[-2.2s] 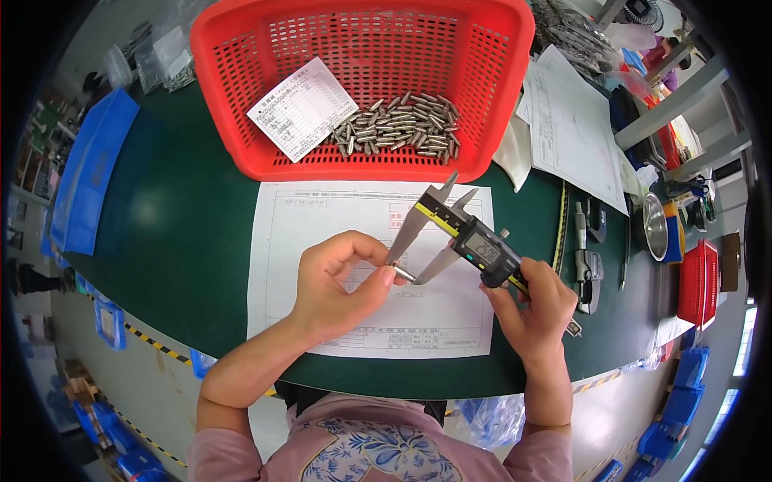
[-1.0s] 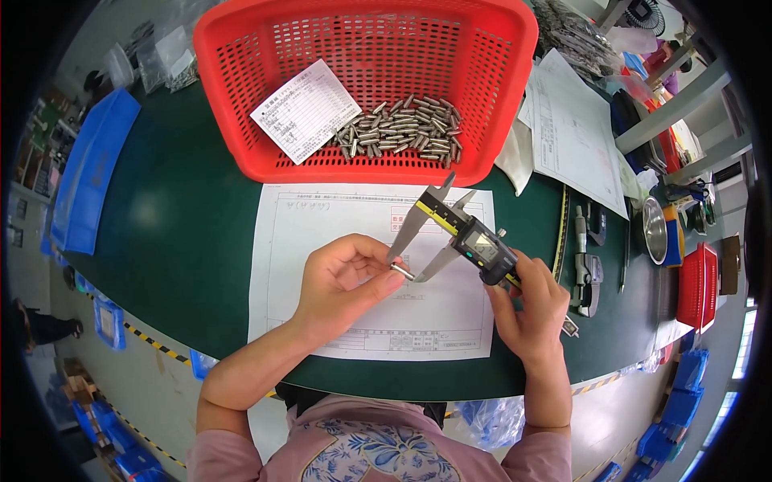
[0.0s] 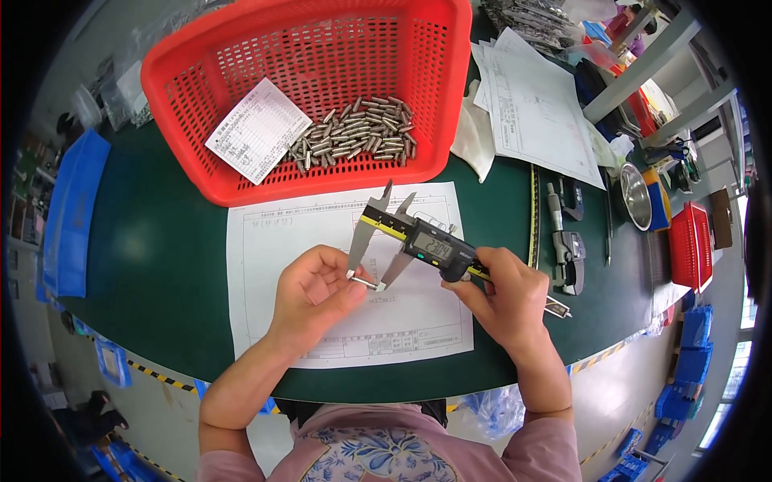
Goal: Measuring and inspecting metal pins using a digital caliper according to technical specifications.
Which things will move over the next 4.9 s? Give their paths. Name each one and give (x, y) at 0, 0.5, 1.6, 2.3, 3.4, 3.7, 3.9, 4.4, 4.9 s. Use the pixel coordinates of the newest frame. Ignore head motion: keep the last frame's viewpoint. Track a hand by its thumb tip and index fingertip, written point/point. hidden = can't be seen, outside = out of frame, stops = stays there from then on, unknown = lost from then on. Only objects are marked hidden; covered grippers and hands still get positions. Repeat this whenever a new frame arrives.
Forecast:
digital caliper: (432, 246) (505, 199) (460, 232) (454, 235) (440, 239) (463, 235) (417, 288) (419, 291) (466, 232)
small metal pin: hidden hidden (374, 268) (375, 274) (372, 272) (398, 270) (363, 338) (342, 357) (319, 353)
left hand: (361, 292)/(355, 269) (340, 134)/(339, 125) (365, 274)/(371, 259) (365, 282)/(368, 264) (294, 273)/(291, 264) (295, 344)/(298, 328) (333, 368)/(333, 345) (338, 365)/(340, 348) (320, 360)/(311, 343)
right hand: (452, 283)/(478, 258) (509, 244)/(530, 222) (470, 271)/(488, 238) (463, 275)/(488, 250) (457, 274)/(482, 255) (466, 273)/(490, 253) (441, 312)/(461, 282) (446, 319)/(456, 280) (480, 275)/(492, 239)

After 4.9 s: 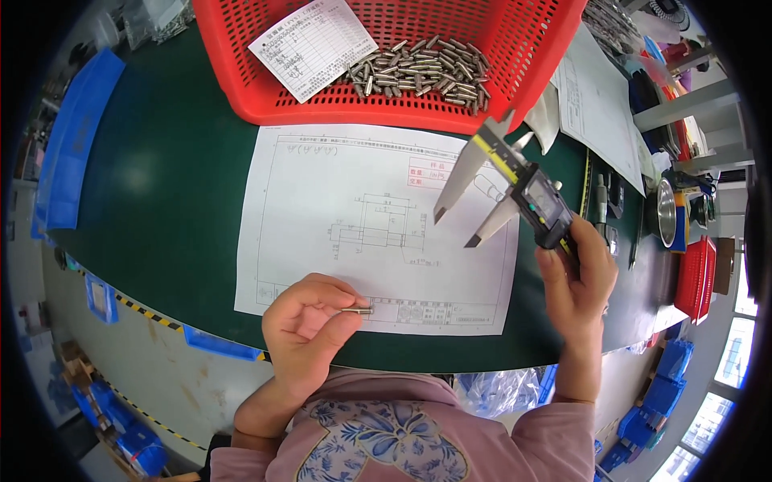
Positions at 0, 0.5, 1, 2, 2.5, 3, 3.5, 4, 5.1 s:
digital caliper: (537, 200) (521, 202) (497, 208) (496, 200) (493, 201) (492, 203) (490, 203) hidden (489, 204)
small metal pin: (357, 310) (359, 303) (362, 289) (351, 283) stops
left hand: (355, 318)/(350, 297) (349, 312)/(337, 291) (351, 297)/(342, 277) (344, 295)/(336, 271) stops
right hand: (542, 248)/(562, 213) (523, 247)/(543, 215) (513, 249)/(530, 220) (510, 240)/(530, 213) (509, 241)/(528, 215) stops

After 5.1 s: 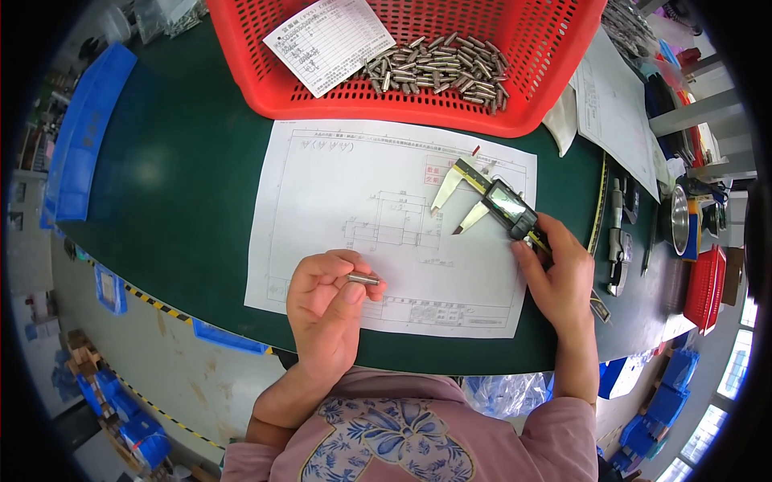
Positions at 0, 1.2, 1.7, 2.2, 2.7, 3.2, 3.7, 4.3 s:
digital caliper: (505, 205) (529, 217) (521, 254) (498, 245) (495, 251) (489, 253) (517, 231) (499, 232)
small metal pin: (363, 278) (390, 306) (398, 303) (402, 299) (410, 302) (409, 306) (397, 260) hidden
left hand: (356, 289)/(346, 264) (386, 315)/(379, 298) (392, 312)/(384, 284) (405, 309)/(396, 281) (414, 314)/(401, 285) (411, 317)/(404, 286) (396, 263)/(393, 235) (396, 79)/(395, 72)
right hand: (520, 247)/(538, 218) (533, 258)/(558, 233) (524, 281)/(562, 252) (513, 276)/(545, 252) (515, 281)/(537, 245) (510, 282)/(542, 265) (525, 271)/(550, 245) (522, 269)/(544, 244)

